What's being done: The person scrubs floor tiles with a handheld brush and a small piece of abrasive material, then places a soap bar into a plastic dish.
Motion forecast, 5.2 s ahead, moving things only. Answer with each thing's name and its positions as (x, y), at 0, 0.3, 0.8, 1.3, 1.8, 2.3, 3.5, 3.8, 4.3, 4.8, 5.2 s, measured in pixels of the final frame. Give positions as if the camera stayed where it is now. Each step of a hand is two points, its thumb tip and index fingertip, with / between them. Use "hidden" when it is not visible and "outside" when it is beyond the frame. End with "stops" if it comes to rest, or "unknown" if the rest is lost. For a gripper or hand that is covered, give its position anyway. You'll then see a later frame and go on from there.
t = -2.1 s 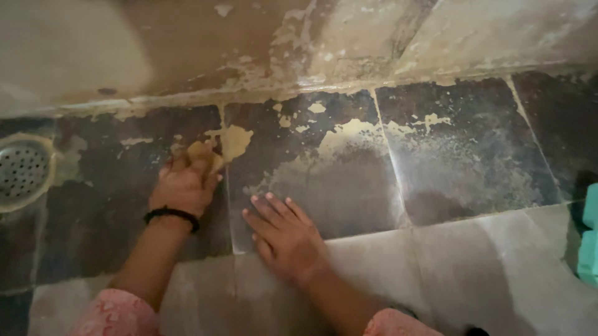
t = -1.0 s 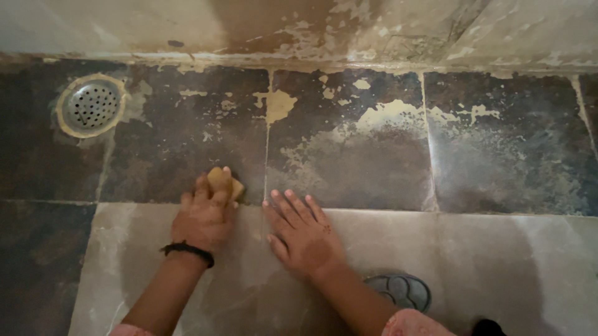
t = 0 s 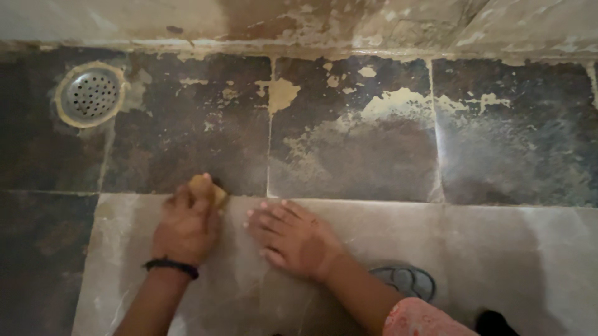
tan soap bar: (206, 192) (212, 200) (213, 200) (205, 207) (194, 207) (130, 190) (212, 180) (241, 169) (255, 163) (235, 139) (230, 135)
left hand: (217, 213)/(207, 178) (224, 223)/(217, 186) (223, 220)/(219, 186) (217, 229)/(209, 194) (212, 224)/(195, 193) (156, 193)/(126, 173) (232, 194)/(221, 161) (256, 186)/(246, 151) (265, 181)/(261, 149) (251, 154)/(241, 121) (250, 156)/(240, 121)
right hand: (265, 253)/(250, 221) (255, 232)/(253, 193) (232, 244)/(239, 188) (227, 257)/(230, 206) (222, 264)/(226, 209) (222, 264)/(226, 211) (283, 209)/(282, 180) (285, 207)/(281, 179) (283, 206)/(280, 176) (284, 205)/(281, 175) (282, 201)/(280, 169)

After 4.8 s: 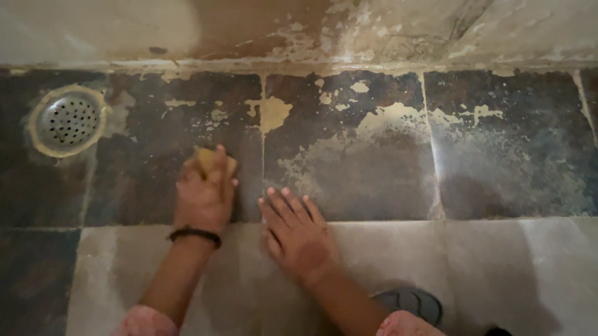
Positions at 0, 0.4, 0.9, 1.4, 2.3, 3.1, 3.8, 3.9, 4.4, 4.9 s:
tan soap bar: (216, 164) (211, 161) (216, 178) (219, 190) (216, 226) (198, 238) (204, 254) (210, 251) (227, 251) (244, 227)
left hand: (234, 179)/(222, 146) (232, 181)/(222, 146) (237, 190)/(225, 158) (242, 197)/(222, 165) (237, 242)/(231, 209) (213, 248)/(199, 219) (208, 250)/(202, 227) (215, 242)/(209, 224) (192, 223)/(215, 218) (166, 201)/(194, 178)
right hand: (267, 232)/(263, 201) (266, 227)/(263, 194) (264, 226)/(260, 195) (265, 226)/(262, 194) (251, 234)/(254, 191) (239, 287)/(237, 245) (215, 273)/(225, 233) (216, 264)/(227, 238) (250, 214)/(231, 223) (240, 203)/(232, 198)

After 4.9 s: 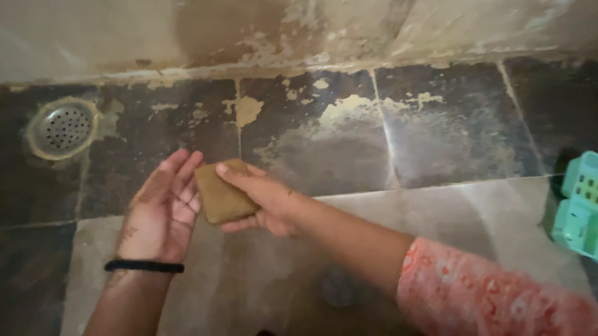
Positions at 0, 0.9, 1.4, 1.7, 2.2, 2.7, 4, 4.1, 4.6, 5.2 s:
tan soap bar: (227, 191) (378, 139) (386, 136) (477, 157) (552, 192) (580, 194) (597, 155) stops
left hand: (163, 166)/(185, 154) (351, 71)/(379, 107) (404, 67)/(423, 89) (524, 116)/(534, 127) outside outside (540, 124)/(539, 140) (516, 124)/(516, 138) (422, 156)/(428, 164) (381, 205)/(380, 211)
right hand: (223, 165)/(217, 171) (435, 116)/(398, 126) (490, 127)/(443, 120) outside/(555, 146) outside outside (573, 156)/(538, 160) (556, 151)/(520, 158) (479, 166)/(449, 184) (418, 210)/(401, 230)

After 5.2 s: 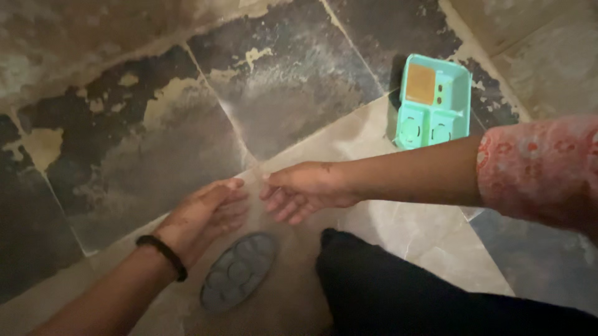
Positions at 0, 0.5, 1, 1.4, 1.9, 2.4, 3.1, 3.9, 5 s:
grey oval scrub brush: (238, 272) (238, 272) (238, 272) (229, 270) (230, 273) (240, 249) (262, 167) (240, 123) (283, 103)
left hand: (230, 183)/(241, 188) (199, 206)/(213, 210) (213, 249)/(212, 246) (226, 273)/(217, 239) (223, 275)/(214, 259) (235, 247)/(218, 243) (222, 151)/(225, 150) (198, 101)/(239, 93) (235, 63)/(272, 73)
right hand: (268, 177)/(264, 201) (265, 205)/(265, 222) (264, 214)/(266, 225) (254, 229)/(262, 230) (257, 225)/(261, 229) (254, 213)/(257, 213) (262, 125)/(249, 141) (218, 144)/(259, 87) (248, 108)/(279, 78)

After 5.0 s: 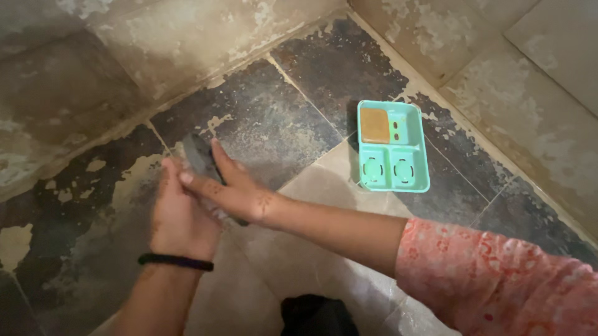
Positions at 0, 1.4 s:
grey oval scrub brush: (211, 177) (252, 193)
left hand: (162, 150)/(197, 152) (213, 247)/(206, 212)
right hand: (189, 180)/(219, 141) (253, 219)/(233, 186)

